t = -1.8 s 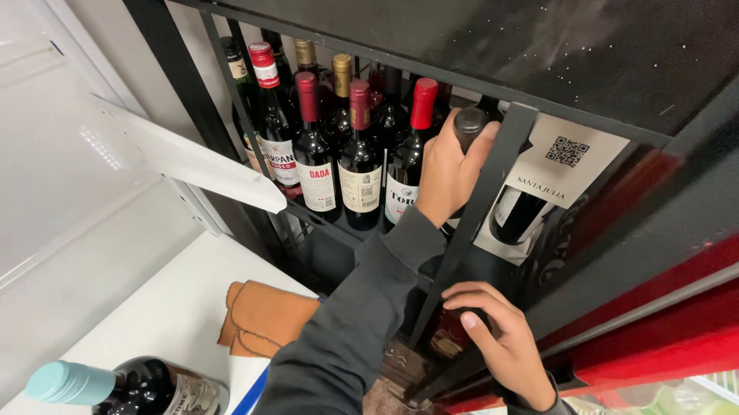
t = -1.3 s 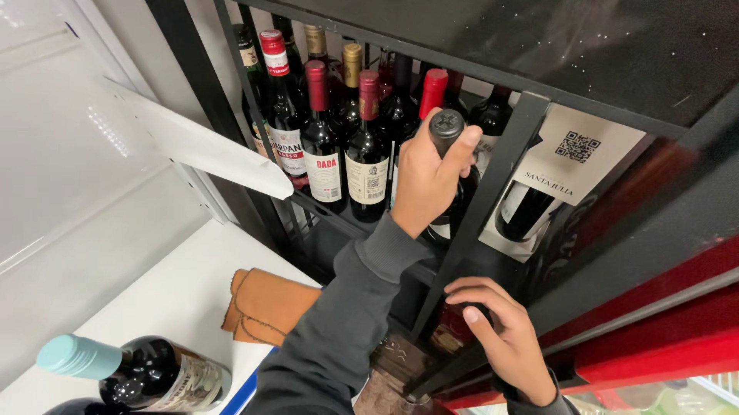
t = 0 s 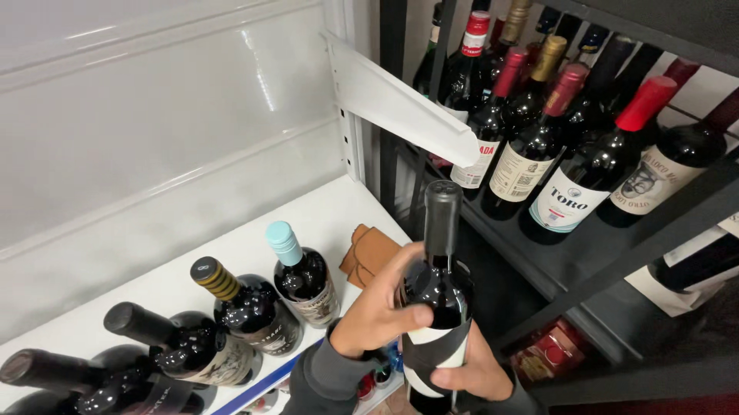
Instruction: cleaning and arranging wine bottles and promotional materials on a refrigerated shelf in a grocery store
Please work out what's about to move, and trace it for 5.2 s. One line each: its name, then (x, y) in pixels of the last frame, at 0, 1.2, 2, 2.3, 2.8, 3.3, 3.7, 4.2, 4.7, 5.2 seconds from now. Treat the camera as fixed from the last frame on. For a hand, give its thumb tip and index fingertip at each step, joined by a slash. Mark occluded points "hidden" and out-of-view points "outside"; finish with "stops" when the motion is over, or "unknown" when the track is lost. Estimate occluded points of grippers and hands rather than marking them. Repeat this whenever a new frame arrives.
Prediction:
wine bottle with black-and-white X label: (436, 317) (422, 325) (399, 340) (411, 330) (417, 331) (390, 293) (420, 299) (425, 336) (403, 326) (407, 323)
orange cleaning cloth: (369, 256) (369, 256) (438, 278) (415, 314) (411, 304) (428, 359) (464, 398) (478, 389) (406, 291) (444, 324)
left hand: (430, 311)/(449, 252) (421, 341)/(430, 303) (384, 346)/(401, 322) (395, 331)/(414, 322) (404, 321)/(412, 296) (410, 319)/(399, 287) (434, 320)/(419, 273) (417, 248)/(405, 290) (386, 237)/(380, 289) (366, 257)/(365, 312)
right hand: (433, 368)/(423, 305) (478, 343)/(425, 329) (454, 278)/(433, 267) (407, 322)/(398, 272) (405, 344)/(381, 308) (426, 397)/(424, 334) (447, 394)/(433, 306) (466, 414)/(426, 331) (387, 337)/(419, 313) (460, 322)/(435, 284)

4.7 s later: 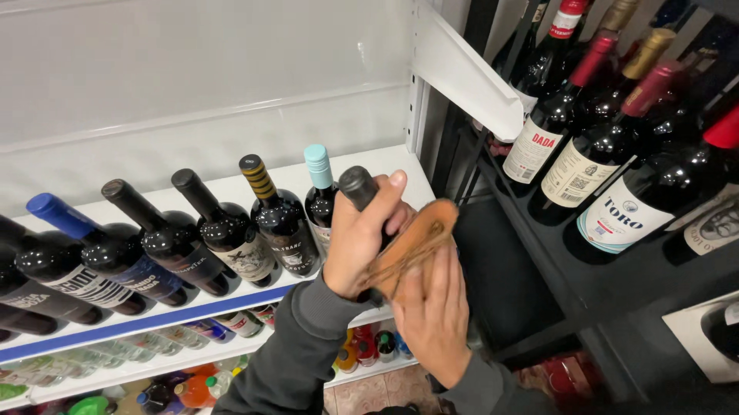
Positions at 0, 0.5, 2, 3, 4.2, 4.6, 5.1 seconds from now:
wine bottle with black-and-white X label: (393, 259) (394, 255) (398, 305) (410, 201) (388, 201) (386, 204) (382, 208)
orange cleaning cloth: (413, 244) (445, 294) (386, 187) (411, 183) stops
left hand: (401, 177)/(383, 222) (376, 187)/(363, 235) (404, 256)/(386, 298) (427, 193)/(404, 150) (383, 285)/(389, 287) (375, 283)/(383, 282) (376, 281)/(385, 282)
right hand: (388, 288)/(418, 267) (461, 299)/(452, 263) (392, 177)/(390, 162) (383, 244)/(412, 186) (379, 255)/(396, 200) (375, 263)/(391, 217) (373, 268)/(389, 226)

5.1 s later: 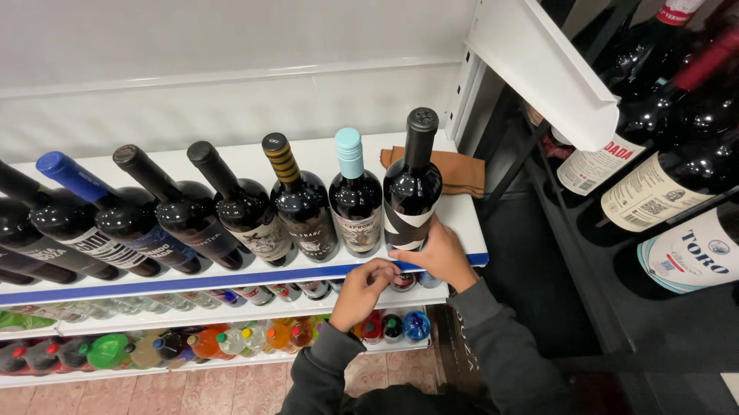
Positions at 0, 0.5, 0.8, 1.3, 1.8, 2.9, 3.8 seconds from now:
Toro wine bottle with red cap: (695, 248) (695, 248) (695, 248) (695, 248) (695, 248) (695, 248) outside
left hand: (393, 270)/(402, 272) (391, 270)/(400, 272) (388, 271)/(399, 271) (381, 276)/(393, 276) (379, 275)/(394, 276) (458, 312)/(465, 327) (460, 306)/(465, 322)
right hand: (391, 257)/(415, 213) (391, 254)/(416, 210) (391, 252)/(416, 206) (441, 266)/(451, 233) (465, 276)/(465, 250) (679, 234)/outside (654, 227)/outside

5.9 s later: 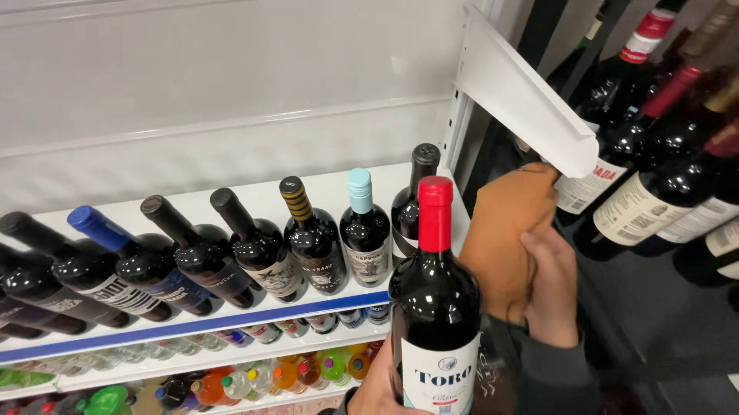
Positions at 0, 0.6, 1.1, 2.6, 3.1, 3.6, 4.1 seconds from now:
orange cleaning cloth: (506, 240) (514, 310) (406, 319) outside outside (506, 354) outside
Toro wine bottle with red cap: (435, 323) (438, 363) (433, 406) (477, 357) (470, 381) (460, 386) (474, 376)
left hand: outside/(432, 304) outside/(444, 350) outside/(449, 379) outside/(469, 323) (493, 377)/(505, 352) (464, 315)/(436, 366) (459, 342)/(435, 385)
right hand: (521, 237)/(512, 217) (511, 382)/(520, 340) (431, 371)/(409, 323) (524, 407)/(493, 359) (512, 384)/(485, 357) outside/(519, 341) (533, 370)/(493, 327)

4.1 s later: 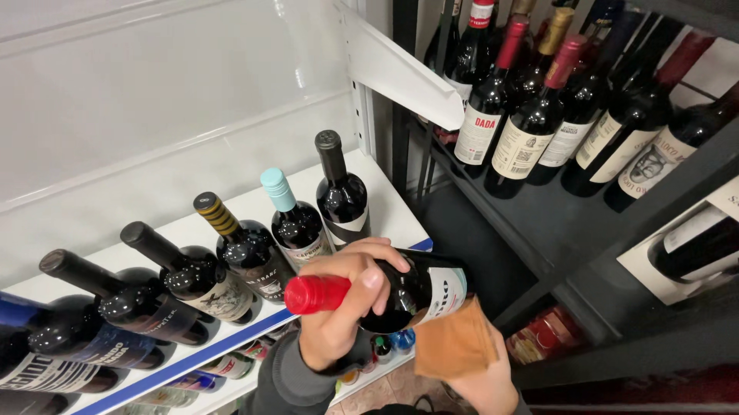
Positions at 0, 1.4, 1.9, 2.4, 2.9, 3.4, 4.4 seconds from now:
orange cleaning cloth: (454, 341) (444, 393) outside (521, 403) (458, 413) (460, 347) hidden
Toro wine bottle with red cap: (398, 292) (422, 351) (451, 361) (458, 367) (430, 353) (420, 306) (397, 202)
left hand: (379, 268)/(373, 314) (406, 352)/(386, 382) (432, 371)/(403, 409) (444, 362)/(398, 386) (405, 353)/(376, 386) (441, 280)/(405, 315) (414, 128)/(413, 162)
right hand: (466, 290)/(430, 269) (480, 386)/(456, 356) outside/(518, 375) (535, 379)/(495, 346) outside/(491, 378) (430, 350)/(490, 306) (410, 240)/(427, 195)

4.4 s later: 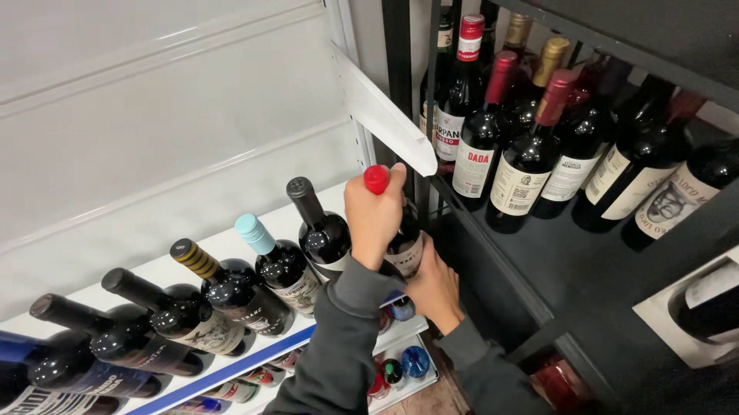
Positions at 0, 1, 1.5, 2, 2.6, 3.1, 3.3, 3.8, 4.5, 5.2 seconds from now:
orange cleaning cloth: hidden hidden hidden hidden (508, 374) outside outside outside outside outside
Toro wine bottle with red cap: (396, 234) (389, 233) (386, 233) (384, 234) stops
Santa Julia wine box: (699, 302) (699, 302) (699, 302) (699, 302) (699, 302) outside outside (692, 240) (687, 217) (677, 198)
left hand: (399, 169)/(397, 203) (395, 164)/(394, 190) (375, 139)/(380, 160) (376, 154)/(362, 155) (513, 251)/(519, 250) (694, 285)/(659, 275) (657, 274)/(647, 273) (587, 224)/(580, 236) (644, 271)/(609, 210) (645, 246)/(592, 192)
right hand: (406, 275)/(424, 229) (396, 278)/(409, 239) (394, 277)/(408, 240) (416, 284)/(423, 242) (506, 364)/(498, 344) outside/(542, 404) outside/(542, 400) outside/(539, 398) outside/(547, 401) outside

